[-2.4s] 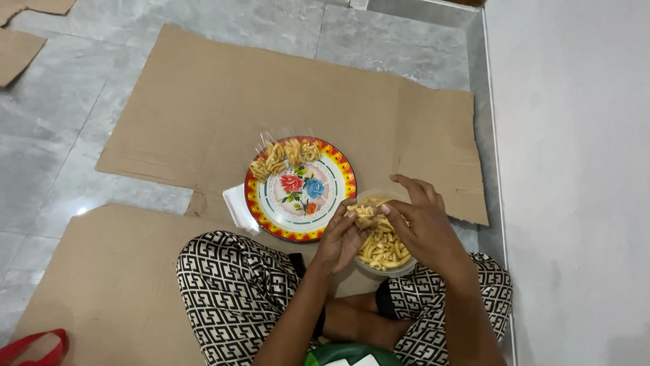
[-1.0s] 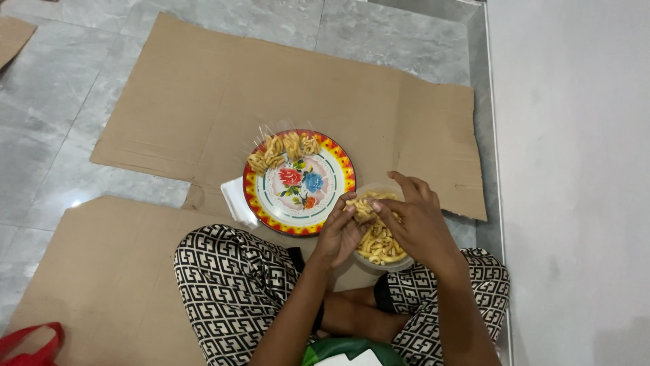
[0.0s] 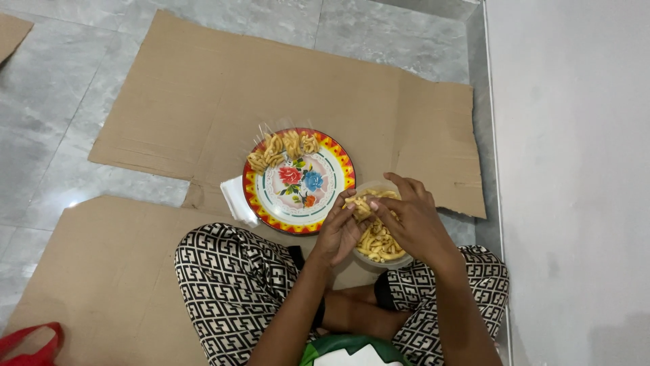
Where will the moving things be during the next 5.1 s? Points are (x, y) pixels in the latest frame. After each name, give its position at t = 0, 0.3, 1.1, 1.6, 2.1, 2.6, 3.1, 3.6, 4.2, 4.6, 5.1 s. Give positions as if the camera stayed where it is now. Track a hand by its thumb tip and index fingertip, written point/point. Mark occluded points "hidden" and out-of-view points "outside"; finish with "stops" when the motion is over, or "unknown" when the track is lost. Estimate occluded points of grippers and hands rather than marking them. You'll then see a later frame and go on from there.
small clear bag of snack sticks: (359, 207) (361, 207) (382, 214) (374, 215) (281, 164) (263, 158) (264, 158) (261, 155) (261, 157) (262, 167) (262, 167)
left hand: (352, 204)/(353, 191) (353, 203)/(354, 190) (377, 228)/(382, 190) (373, 209)/(372, 194) (270, 163)/(268, 156) (253, 160)/(248, 153) (260, 167)/(257, 163) (257, 167)/(254, 166) (255, 168)/(251, 163) (231, 178)/(226, 167) (239, 191)/(231, 195)
right hand: (373, 201)/(370, 207) (376, 203)/(369, 201) (394, 214)/(386, 214) (411, 213)/(403, 219) (408, 227)/(405, 209) (408, 235)/(404, 216) (408, 241)/(398, 226) (407, 242)/(396, 231) (408, 241)/(398, 231) (411, 238)/(400, 228) (415, 240)/(405, 228)

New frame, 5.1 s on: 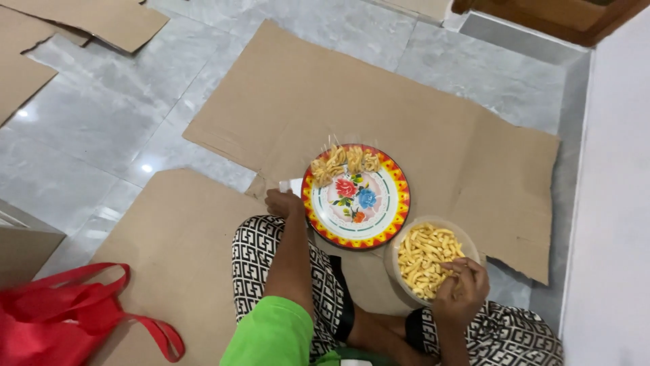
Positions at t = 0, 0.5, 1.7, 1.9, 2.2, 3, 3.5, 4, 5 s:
small clear bag of snack sticks: hidden (261, 185) (403, 254) (411, 258) (416, 265) (415, 259) (414, 262) (412, 264) (420, 264)
left hand: (288, 192)/(280, 194) (268, 177)/(271, 176) (406, 253)/(401, 252) (414, 261)/(411, 257) (402, 270)/(414, 247) (401, 255)/(416, 244) (410, 263)/(431, 242) (407, 279)/(425, 251) (412, 271)/(426, 253)
right hand: (452, 283)/(443, 268) (452, 287)/(443, 275) (424, 264)/(413, 254) (415, 264)/(412, 255) (430, 265)/(426, 266) (426, 288)/(419, 278) (432, 282)/(408, 266) (430, 280)/(408, 264) (436, 281)/(412, 268)

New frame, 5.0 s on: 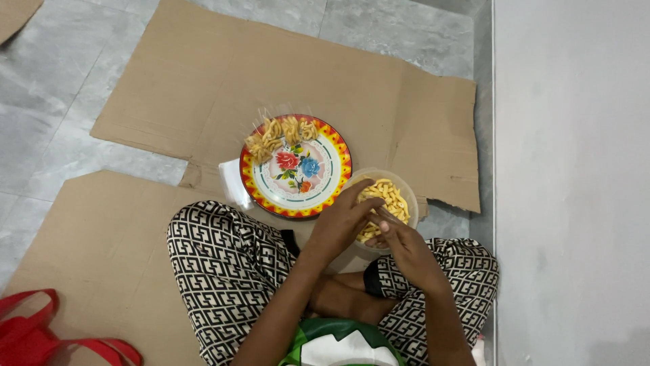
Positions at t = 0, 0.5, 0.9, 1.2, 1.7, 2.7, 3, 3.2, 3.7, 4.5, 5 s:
small clear bag of snack sticks: (373, 210) (378, 207) (379, 202) (382, 200) (385, 202) stops
left hand: (367, 220)/(377, 200) (371, 214)/(381, 194) (384, 205)/(388, 180) (383, 209)/(386, 182) (383, 210)/(386, 181) (383, 207)/(385, 177) (384, 208)/(386, 177) stops
right hand: (387, 221)/(366, 215) (410, 218)/(388, 209) (385, 230)/(383, 229) (375, 229)/(383, 227) (414, 207)/(419, 202) (397, 227)/(401, 207) (397, 219)/(402, 211) (397, 219)/(402, 211) (415, 198)/(417, 198) (407, 222)/(402, 215) (403, 220)/(406, 216)

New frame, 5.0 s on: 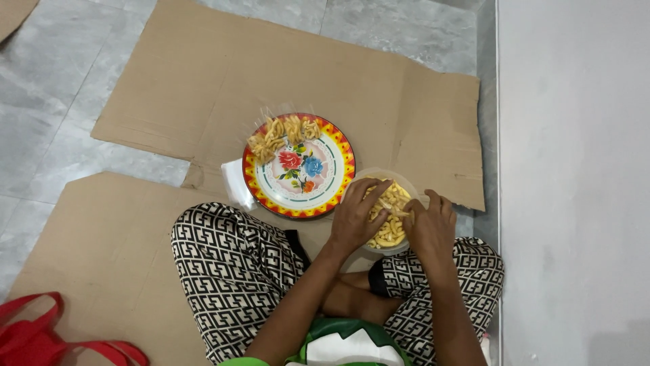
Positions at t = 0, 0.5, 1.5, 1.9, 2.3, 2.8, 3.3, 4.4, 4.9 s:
yellow snack stick: hidden hidden hidden hidden hidden hidden hidden (424, 190) (403, 193)
right hand: (405, 218)/(409, 214) (426, 208)/(430, 206) (417, 210)/(411, 205) (391, 215)/(394, 205) (393, 212)/(395, 206) (410, 197)/(413, 194) (419, 208)/(415, 197) (430, 191)/(436, 189) (412, 197)/(413, 194)

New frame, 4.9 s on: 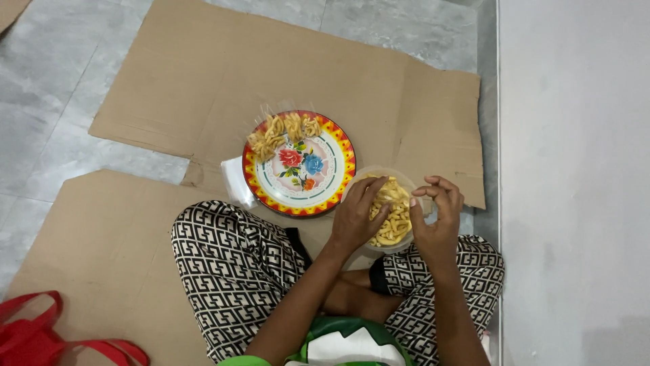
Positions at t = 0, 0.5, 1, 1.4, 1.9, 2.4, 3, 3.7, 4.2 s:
small clear bag of snack sticks: (393, 194) (390, 194) (392, 193) (398, 191) (392, 196) (388, 196) (383, 195) (381, 195) (372, 190)
left hand: (386, 204)/(388, 176) (386, 204)/(389, 178) (383, 204)/(386, 172) (376, 191)/(384, 185) (370, 181)/(378, 181) (369, 182)/(378, 180) (372, 184)/(385, 178) (374, 187)/(383, 176) (363, 181)/(370, 168)
right hand: (413, 197)/(414, 195) (402, 200)/(406, 197) (416, 198)/(416, 197) (430, 196)/(430, 198) (415, 206)/(417, 208) (411, 203)/(405, 198) (409, 204)/(392, 186) (396, 203)/(381, 189) (421, 208)/(414, 201)

